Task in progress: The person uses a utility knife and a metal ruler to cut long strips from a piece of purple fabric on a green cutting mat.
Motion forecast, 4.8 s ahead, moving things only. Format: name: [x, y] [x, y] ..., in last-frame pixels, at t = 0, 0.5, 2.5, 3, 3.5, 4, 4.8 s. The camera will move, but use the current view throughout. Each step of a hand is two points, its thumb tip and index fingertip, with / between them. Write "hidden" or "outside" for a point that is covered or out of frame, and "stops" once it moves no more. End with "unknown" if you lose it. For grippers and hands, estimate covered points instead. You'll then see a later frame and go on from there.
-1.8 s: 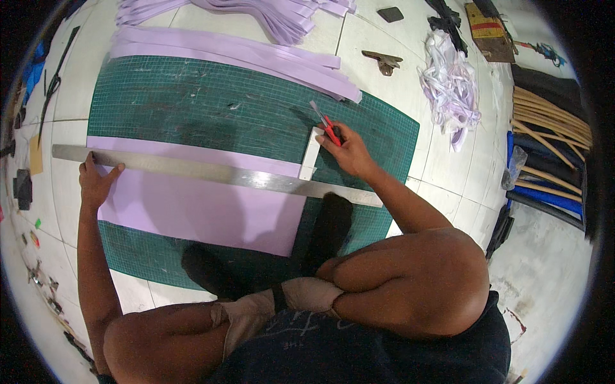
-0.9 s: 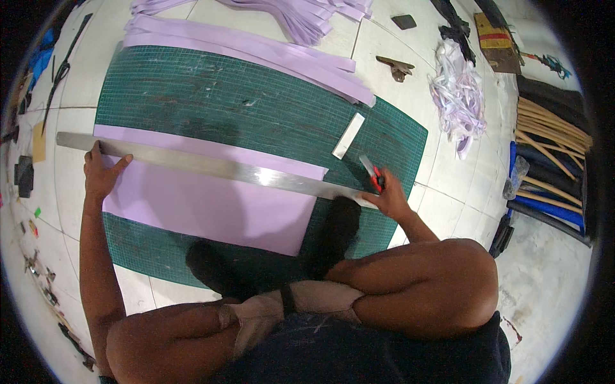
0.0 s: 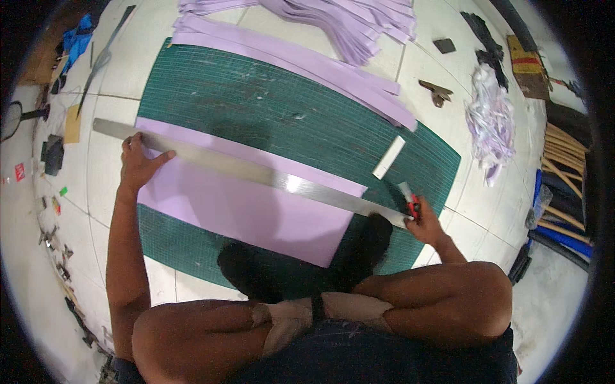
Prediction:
red utility knife: [410, 202] [280, 125] [395, 210] [306, 154] [152, 132] [197, 143] [397, 210]
long metal ruler: [252, 173] [220, 159] [215, 162] stops
left hand: [166, 154]/[138, 135] [164, 145]/[141, 130] [150, 147]/[139, 119] [159, 147]/[135, 116] [161, 148]/[135, 117] [158, 149]/[143, 117] [150, 147]/[138, 118]
right hand: [405, 221]/[414, 202] [300, 146]/[300, 131] [411, 221]/[411, 213] [327, 173]/[330, 159] [169, 140]/[172, 132] [215, 151]/[217, 143] [418, 220]/[417, 212]

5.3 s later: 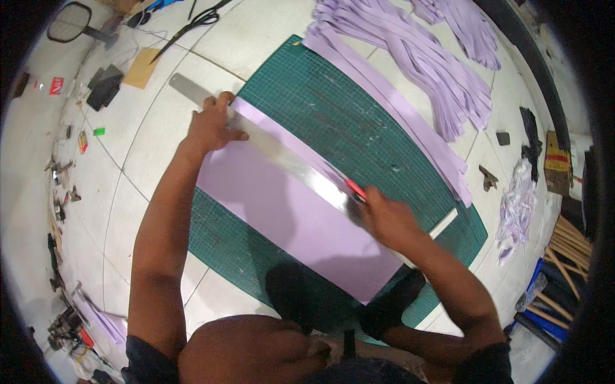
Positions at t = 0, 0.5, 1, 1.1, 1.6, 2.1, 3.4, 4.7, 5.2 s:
red utility knife: [354, 188] [252, 121] [254, 122] [284, 140] [403, 228] [366, 155] [432, 228] [410, 270] [409, 270]
long metal ruler: [300, 169] [300, 169] [300, 169] [300, 169] [300, 169] [300, 169] [300, 169] [313, 193] [314, 196]
purple fabric strip: [307, 154] [307, 154] [307, 154] [307, 154] [307, 154] [325, 167] [403, 112] stops
left hand: [242, 137]/[232, 98] [245, 139]/[240, 100] [245, 139]/[240, 100] [245, 139]/[241, 100] [246, 135]/[232, 97] [245, 98]/[238, 97] [269, 84]/[257, 72] [245, 160]/[227, 129] [244, 158]/[230, 129]
right hand: [364, 209]/[371, 201] [270, 140]/[273, 133] [275, 140]/[275, 134] [302, 158]/[301, 151] [419, 242]/[421, 234] [351, 177]/[367, 169] [430, 242]/[441, 234] [404, 281]/[413, 268] [406, 282]/[414, 269]

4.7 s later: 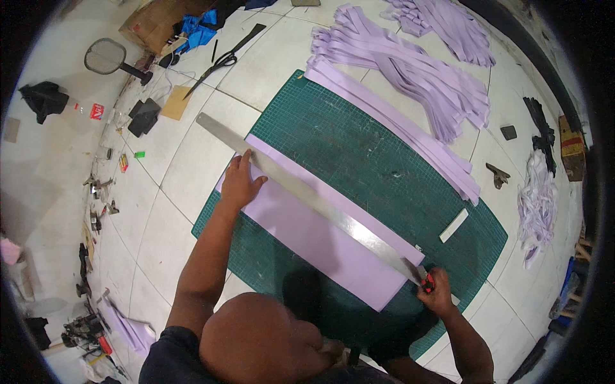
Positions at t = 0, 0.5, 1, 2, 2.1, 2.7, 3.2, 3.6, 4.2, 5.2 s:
red utility knife: [425, 279] [424, 279] [466, 209] [450, 224] [449, 224] [448, 223] [372, 132] [288, 97] [287, 99] [461, 207]
long metal ruler: [322, 205] [324, 209] [335, 221] [338, 225] [340, 226] [339, 225] [312, 199] [293, 182] [293, 181] [332, 215]
small white rectangular bar: [454, 226] [454, 226] [449, 227] [428, 247] [427, 247] [427, 245] [337, 158] [266, 130] [267, 130] [437, 236]
left hand: [263, 180]/[246, 154] [262, 178]/[249, 154] [270, 184]/[244, 153] [271, 182]/[244, 152] [270, 182]/[242, 153] [269, 183]/[243, 155] [279, 188]/[247, 157] [283, 189]/[248, 159] [283, 190]/[249, 160] [271, 184]/[247, 158]
right hand: [420, 292]/[427, 278] [421, 292]/[428, 278] [455, 222]/[468, 214] [436, 236]/[442, 225] [434, 235]/[440, 225] [433, 234]/[440, 225] [351, 144]/[360, 141] [273, 115]/[283, 110] [274, 118]/[284, 112] [444, 221]/[449, 214]

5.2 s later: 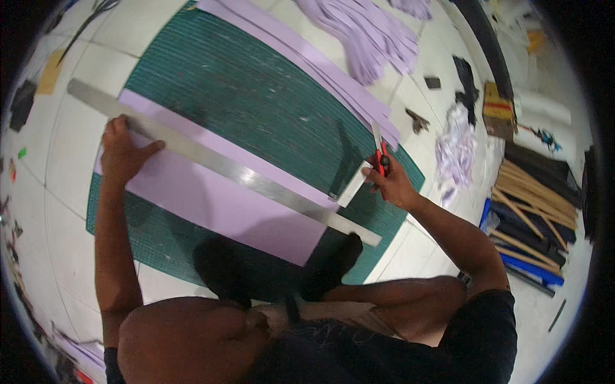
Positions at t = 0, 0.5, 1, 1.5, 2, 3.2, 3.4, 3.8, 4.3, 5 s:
red utility knife: [381, 154] [363, 167] [363, 161] [255, 136] [138, 108] [343, 222] [359, 228] [308, 182] [136, 108] [214, 150]
long metal ruler: [229, 168] [236, 178] [232, 178] [214, 156] [222, 167] stops
small white rectangular bar: [355, 184] [343, 194] [343, 190] [365, 162] stops
left hand: [154, 145]/[123, 119] [145, 144]/[116, 114] [145, 147]/[117, 119] [131, 126]/[116, 109] [137, 129]/[111, 98] [120, 125]/[119, 90] [119, 123]/[118, 87] [130, 126]/[117, 86] [135, 131]/[117, 85] [132, 128]/[128, 89]
right hand: [362, 168]/[366, 159] [352, 182]/[355, 173] [356, 175]/[357, 165] [265, 156]/[270, 142] [153, 124]/[155, 113] [358, 232]/[357, 227] [373, 238]/[372, 231] [325, 201]/[328, 188] [152, 121]/[157, 114] [233, 163]/[230, 151]

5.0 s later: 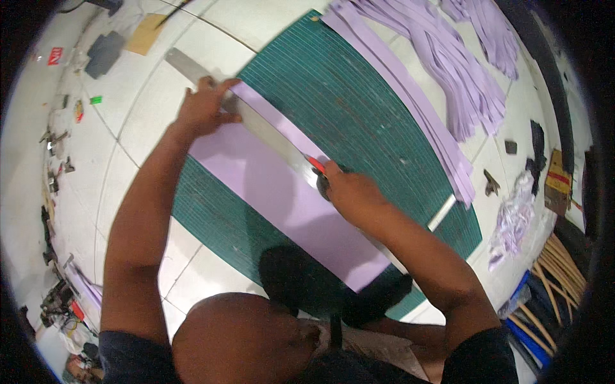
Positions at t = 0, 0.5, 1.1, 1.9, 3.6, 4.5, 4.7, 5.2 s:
red utility knife: [316, 165] [410, 267] [403, 228] [244, 104] [380, 195] [472, 182] [467, 175] [401, 264]
purple fabric strip: [302, 142] [302, 142] [302, 142] [302, 142] [318, 161] [423, 103] stops
left hand: [233, 118]/[237, 79] [219, 112]/[225, 77] [236, 116]/[229, 81] [238, 120]/[234, 78] [236, 83]/[228, 79] [359, 9]/[349, 6] [335, 7]/outside [241, 147]/[225, 122]
right hand: [332, 183]/[330, 170] [418, 280]/[418, 272] [413, 248]/[419, 237] [260, 121]/[264, 115] [381, 221]/[392, 211] [452, 197]/[470, 191] [449, 188]/[470, 181] [396, 275]/[410, 265]

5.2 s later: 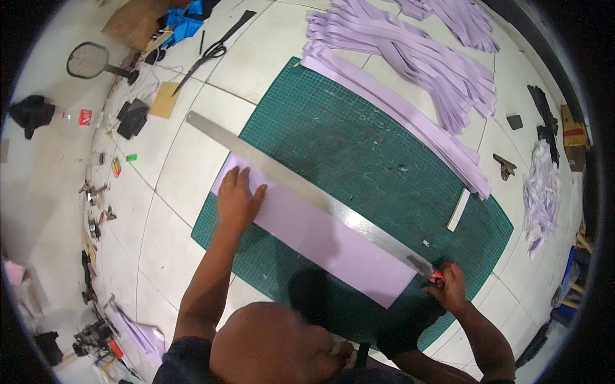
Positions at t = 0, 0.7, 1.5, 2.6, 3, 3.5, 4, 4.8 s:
red utility knife: [431, 275] [434, 279] [423, 280] [463, 194] [449, 219] [449, 226] [444, 230] [444, 229]
long metal ruler: [315, 196] [321, 209] [328, 217] [331, 222] stops
small white rectangular bar: [458, 209] [458, 209] [458, 209] [455, 218] [443, 242] [431, 247] stops
left hand: [261, 187]/[244, 167] [266, 190]/[244, 165] [264, 189]/[240, 161] [264, 187]/[239, 158] stops
right hand: [429, 287]/[441, 273] [429, 289]/[436, 277] [423, 290]/[431, 279] [455, 207]/[470, 191] [442, 234]/[453, 212] [440, 242]/[446, 229] [436, 244]/[442, 230] [435, 243]/[441, 227]

